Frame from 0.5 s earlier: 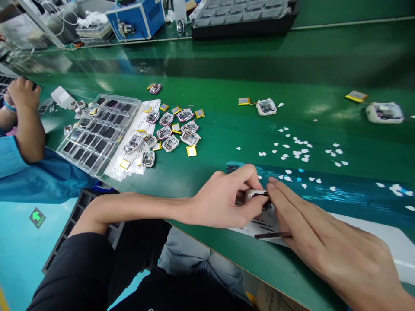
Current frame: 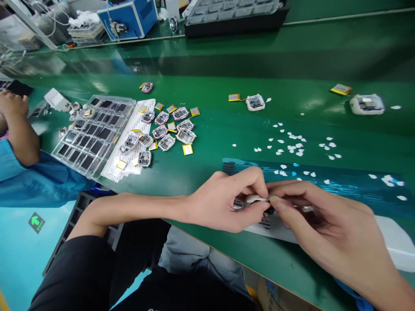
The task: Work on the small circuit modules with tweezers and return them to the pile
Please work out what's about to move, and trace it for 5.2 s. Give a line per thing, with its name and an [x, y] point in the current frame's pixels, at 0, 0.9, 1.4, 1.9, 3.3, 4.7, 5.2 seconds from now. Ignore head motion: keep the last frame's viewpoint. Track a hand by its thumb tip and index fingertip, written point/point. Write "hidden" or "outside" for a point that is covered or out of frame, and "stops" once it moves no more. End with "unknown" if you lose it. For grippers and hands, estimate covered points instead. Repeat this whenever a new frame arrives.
white circuit module with yellow battery: [254, 204] [266, 204] [269, 207] [258, 199] [265, 197] [259, 175] [233, 165]
metal tweezers: [303, 209] [321, 207] [311, 202] [342, 204] [345, 188] [334, 183] [304, 181]
left hand: [268, 205]/[259, 200] [281, 211]/[280, 194] [273, 206]/[277, 192] [269, 199]/[261, 198] [262, 212]/[283, 193] [251, 176]/[269, 171] [230, 161]/[229, 164]
right hand: [268, 197]/[265, 200] [277, 189]/[276, 208] [276, 193]/[274, 204] [358, 173]/[306, 203] [326, 174]/[297, 202] [329, 182]/[302, 174] [278, 179]/[265, 183]

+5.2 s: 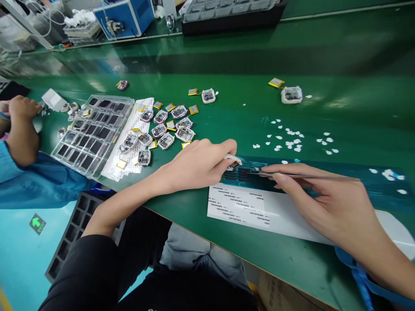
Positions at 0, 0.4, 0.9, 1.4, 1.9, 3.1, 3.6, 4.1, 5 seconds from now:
white circuit module with yellow battery: [232, 162] [251, 175] [251, 187] [214, 117] [242, 149] [243, 162] [246, 158] [213, 83] [196, 83]
white circuit module with yellow battery: [208, 96] [208, 96] [208, 96] [208, 96] [208, 96] [208, 96] [208, 96] [208, 96] [268, 152]
metal tweezers: [302, 176] [310, 174] [304, 192] [344, 197] [315, 237] [296, 228] [305, 228] [321, 237] [306, 218]
left hand: [229, 158]/[229, 161] [247, 172]/[244, 171] [241, 182]/[241, 182] [213, 118]/[219, 124] [252, 152]/[231, 154] [261, 168]/[244, 160] [268, 167]/[248, 151] [211, 91]/[211, 84] [277, 143]/[266, 132]
right hand: [276, 175]/[264, 179] [278, 172]/[265, 178] [279, 175]/[262, 173] [299, 178]/[295, 160] [308, 230]/[287, 196] [275, 206]/[263, 187] [285, 211]/[270, 190] [286, 196]/[308, 204] [312, 184]/[341, 172]

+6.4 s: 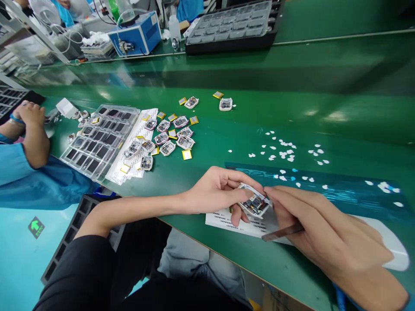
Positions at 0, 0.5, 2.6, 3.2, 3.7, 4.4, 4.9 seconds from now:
white circuit module with yellow battery: [254, 201] [250, 198] [253, 200] [253, 202] [250, 191] [251, 199] [252, 201]
metal tweezers: [285, 232] [281, 219] [331, 200] [307, 203] [311, 196] [316, 186] [318, 185]
left hand: [260, 199]/[263, 195] [254, 191]/[256, 188] [264, 202]/[262, 202] [260, 205]/[263, 205] [248, 195]/[269, 190] [248, 216]/[271, 200] [252, 213]/[271, 200]
right hand: [280, 201]/[274, 184] [288, 199]/[276, 181] [290, 201]/[294, 212] [283, 206]/[276, 219] unknown

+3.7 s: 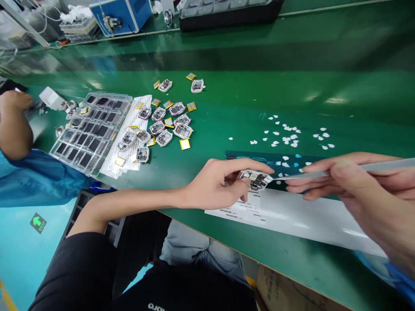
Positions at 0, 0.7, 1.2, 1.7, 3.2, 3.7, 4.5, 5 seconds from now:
white circuit module with yellow battery: [255, 180] [256, 189] [256, 190] [247, 151] [209, 111] [230, 138] [233, 148] [235, 146]
metal tweezers: [320, 181] [326, 170] [328, 170] hidden [332, 178] [302, 216] [285, 215] [286, 213]
left hand: [250, 184]/[272, 178] [250, 205]/[275, 187] [254, 202]/[274, 187] [243, 154]/[255, 149] [222, 120]/[233, 123] [246, 141]/[231, 145] [262, 150]/[230, 157] [258, 149]/[239, 144]

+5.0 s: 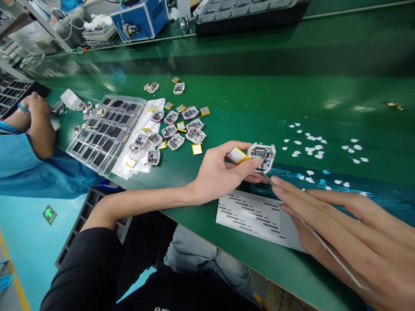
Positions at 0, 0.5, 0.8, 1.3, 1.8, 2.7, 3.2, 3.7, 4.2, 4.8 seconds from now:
white circuit module with yellow battery: [261, 157] [271, 146] [230, 87] [203, 81] stops
white circuit module with yellow battery: [179, 88] [179, 88] [179, 88] [174, 84] [211, 55] [269, 194] [267, 195] [272, 194] [273, 189] [285, 192]
metal tweezers: [314, 234] [325, 242] [319, 236] [312, 236] [321, 234] [325, 223] [306, 243] [326, 243] [351, 244] [311, 229]
left hand: [281, 160]/[257, 153] [267, 146]/[250, 136] [218, 90]/[215, 86] [176, 92]/[175, 82] [213, 63]/[220, 61] [284, 197]/[290, 198] [274, 197]/[291, 190] [275, 199]/[285, 198] [276, 188]/[288, 190] [275, 188]/[288, 195]
right hand: [295, 222]/[285, 195] [299, 219]/[294, 204] [301, 210]/[295, 202] [299, 213]/[295, 207] [298, 205]/[299, 198] [293, 195]/[293, 199] [292, 206]/[278, 197] unknown

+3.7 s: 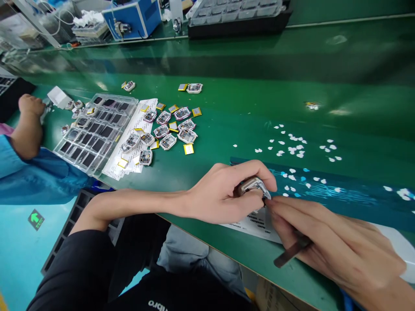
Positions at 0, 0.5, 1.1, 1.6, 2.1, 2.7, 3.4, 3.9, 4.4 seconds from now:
white circuit module with yellow battery: [254, 190] [256, 186] [261, 188] [263, 193] [256, 187] [257, 196] [261, 206] [266, 204] [257, 203]
metal tweezers: [303, 235] [323, 234] [291, 222] [306, 209] [299, 222] [281, 231] [307, 211] [376, 222] [322, 203]
left hand: [259, 195]/[268, 194] [260, 185]/[271, 187] [259, 185]/[271, 191] [261, 187]/[273, 192] [256, 183]/[262, 181] [262, 200]/[257, 193] [268, 206]/[260, 203] [274, 204]/[256, 195] [261, 203]/[254, 199]

